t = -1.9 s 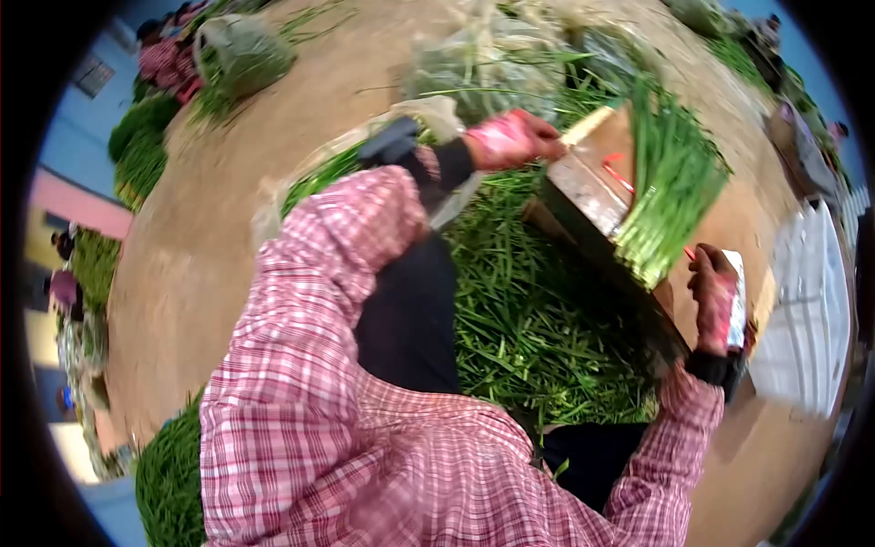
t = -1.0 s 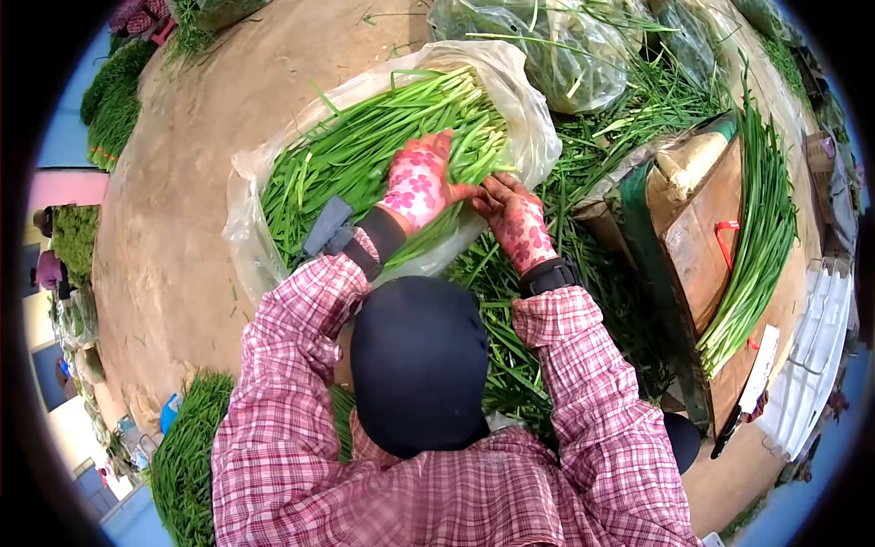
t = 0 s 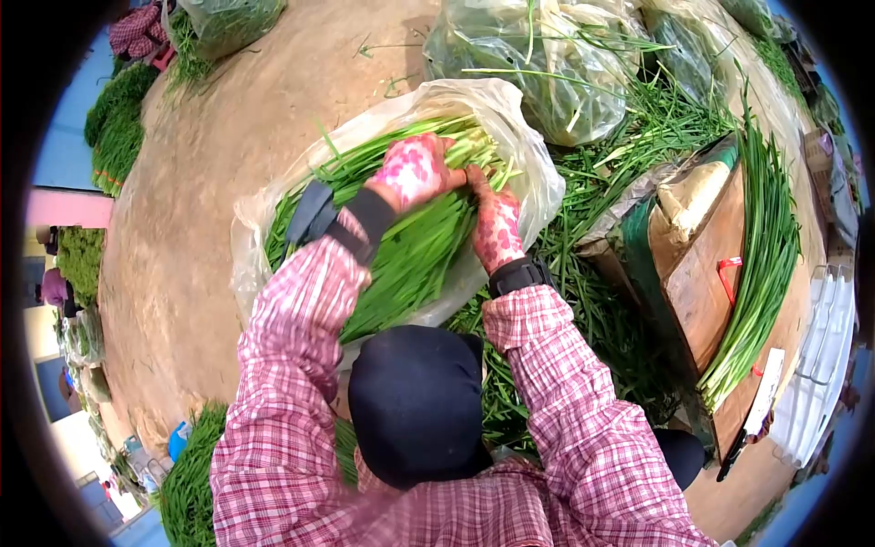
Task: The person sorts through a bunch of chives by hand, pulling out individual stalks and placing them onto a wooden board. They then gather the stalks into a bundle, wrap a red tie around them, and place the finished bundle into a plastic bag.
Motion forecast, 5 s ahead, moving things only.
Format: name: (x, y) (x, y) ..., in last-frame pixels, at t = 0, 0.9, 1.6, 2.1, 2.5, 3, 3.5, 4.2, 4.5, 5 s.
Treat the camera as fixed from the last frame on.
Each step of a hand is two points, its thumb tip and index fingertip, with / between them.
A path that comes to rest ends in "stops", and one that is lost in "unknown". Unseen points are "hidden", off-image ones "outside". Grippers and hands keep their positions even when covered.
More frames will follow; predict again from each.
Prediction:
bunch of green chives: (417, 239) (417, 269) hidden hidden hidden hidden hidden outside hidden outside
left hand: (467, 176)/(447, 145) (403, 237)/(398, 226) outside outside outside outside/(709, 534) (759, 533)/(767, 517) (631, 524)/(692, 498) unknown
right hand: (473, 166)/(480, 161) (550, 176)/(552, 169) unknown

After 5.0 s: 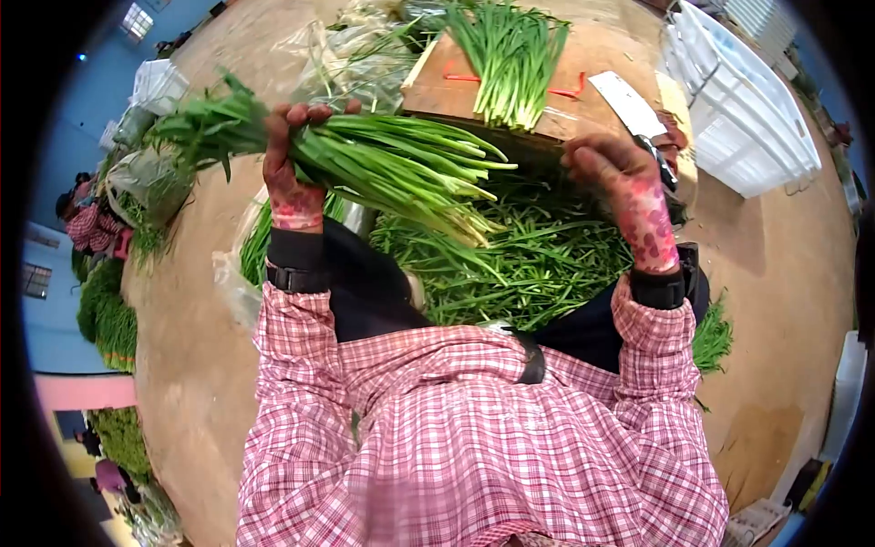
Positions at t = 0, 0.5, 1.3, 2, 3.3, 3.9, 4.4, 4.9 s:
bunch of green chives: (349, 150) (320, 169) (259, 181) (300, 176) (359, 209) (330, 156) (327, 155) (314, 157)
left hand: (266, 123)/(285, 112) (257, 153)/(269, 138) (190, 179)/(199, 163) (227, 160)/(237, 148) (317, 158)/(343, 146) (274, 120)/(295, 121) (280, 120)/(300, 119) (261, 124)/(282, 124)
right hand: (581, 155)/(569, 147) (442, 198)/(446, 184) (460, 176)/(464, 149) (427, 214)/(429, 210) (488, 177)/(492, 184) (471, 166)/(475, 168) (433, 167)/(432, 149) (443, 177)/(441, 170)

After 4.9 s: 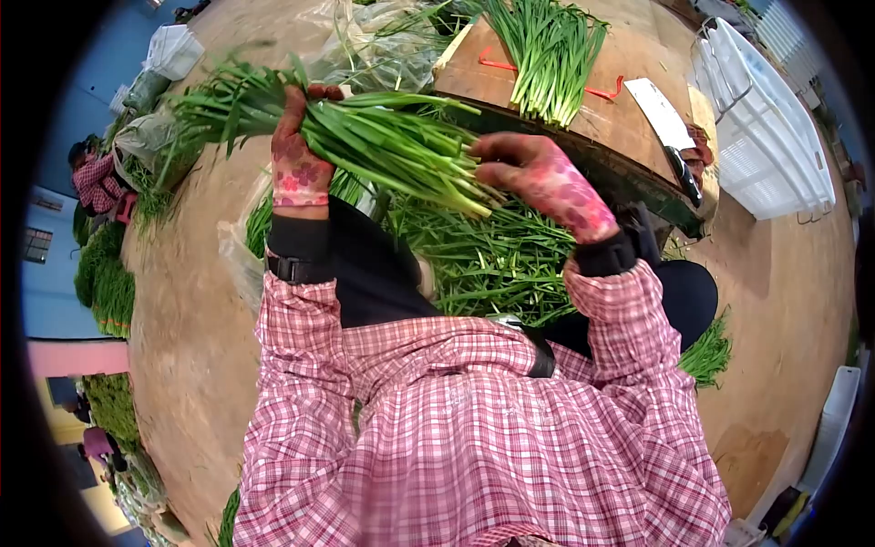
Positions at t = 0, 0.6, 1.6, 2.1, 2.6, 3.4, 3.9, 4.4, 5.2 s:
bunch of green chives: (342, 130) (352, 74) (275, 79) (311, 77) (330, 89) (323, 97) (340, 95) (336, 94) (355, 96)
single long chive leaf: hidden (430, 144) (496, 106) (597, 42) (587, 63) hidden hidden hidden hidden
left hand: (287, 91)/(310, 92) (267, 54)/(285, 50) (211, 93)/(229, 85) (247, 91)/(259, 87) (269, 94)/(284, 89) (261, 102)/(278, 96) (279, 98)/(295, 91) (270, 104)/(289, 92) (279, 101)/(293, 89)
right hand: (482, 166)/(478, 158) (388, 201)/(390, 191) (457, 140)/(445, 129) (434, 62)/(426, 63) (471, 71)/(465, 72) (481, 132)/(484, 111) (567, 73)/(562, 61) (533, 112)/(524, 112) (460, 89)/(475, 52)

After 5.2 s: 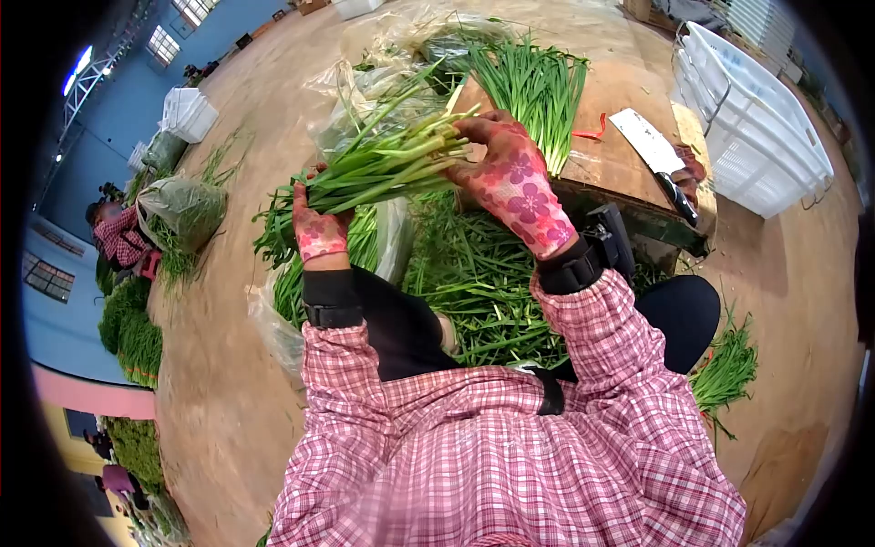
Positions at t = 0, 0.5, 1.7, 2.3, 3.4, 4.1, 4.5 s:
bunch of green chives: (362, 174) (360, 170) (351, 198) (332, 206) (331, 213) (343, 209) (340, 207)
left hand: (296, 182)/(307, 170) (292, 185)/(306, 172) (259, 193)/(280, 186) (248, 202)/(272, 190) (267, 197)/(290, 193) (281, 186)/(306, 181) (274, 191)/(297, 186)
right hand: (445, 169)/(453, 133) (600, 158)/(587, 145) (493, 192)/(486, 192) (502, 222)/(500, 227) (604, 189)/(596, 189) (467, 199)/(464, 194) (489, 217)/(492, 198)

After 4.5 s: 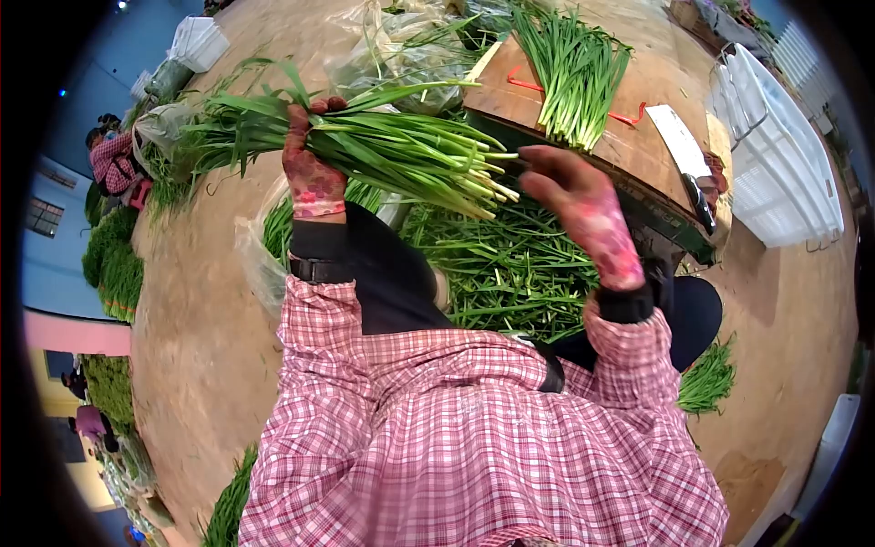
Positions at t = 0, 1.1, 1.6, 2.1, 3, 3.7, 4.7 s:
bunch of green chives: (358, 139) (374, 142) (371, 141) (367, 147) (357, 155) (333, 136) (396, 117)
left hand: (286, 112)/(314, 110) (313, 112)/(332, 110) (300, 116)/(327, 115) (289, 121)/(320, 122) (269, 135)/(280, 112) (252, 128)/(268, 120) (324, 121)/(346, 110)
right hand: (531, 179)/(534, 159) (520, 166)/(520, 159) (549, 164)/(545, 157) (544, 220)/(544, 217) (513, 176)/(502, 161) (558, 178)/(549, 183) (551, 114)/(543, 109)

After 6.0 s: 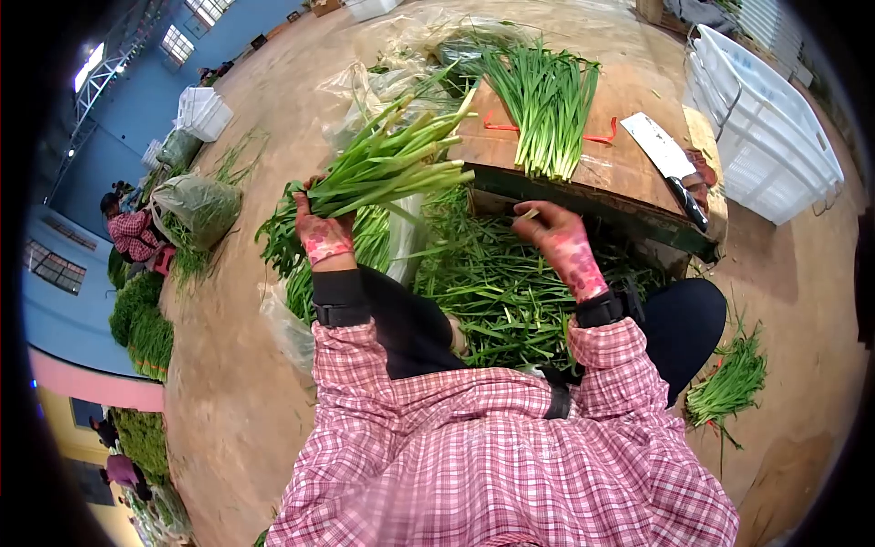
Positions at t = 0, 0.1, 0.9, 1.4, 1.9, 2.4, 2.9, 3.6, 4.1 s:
bunch of green chives: (362, 175) (365, 175) (415, 155) (456, 163) (492, 164) (495, 119) (646, 86) (452, 127) (404, 153)
left hand: (295, 193)/(308, 182) (300, 190)/(313, 178) (385, 109)/(402, 119) (417, 121)/(433, 124) (478, 232)/(462, 222) (520, 117)/(516, 102) (642, 116)/(628, 79) (479, 134)/(472, 116) (403, 136)/(408, 125)
right hand: (515, 223)/(518, 211) (483, 253)/(501, 202) (490, 220)/(488, 144) (484, 237)/(471, 236) (522, 206)/(496, 207) (535, 135)/(536, 103) (632, 114)/(635, 104) (555, 171)/(552, 162) (574, 193)/(577, 196)

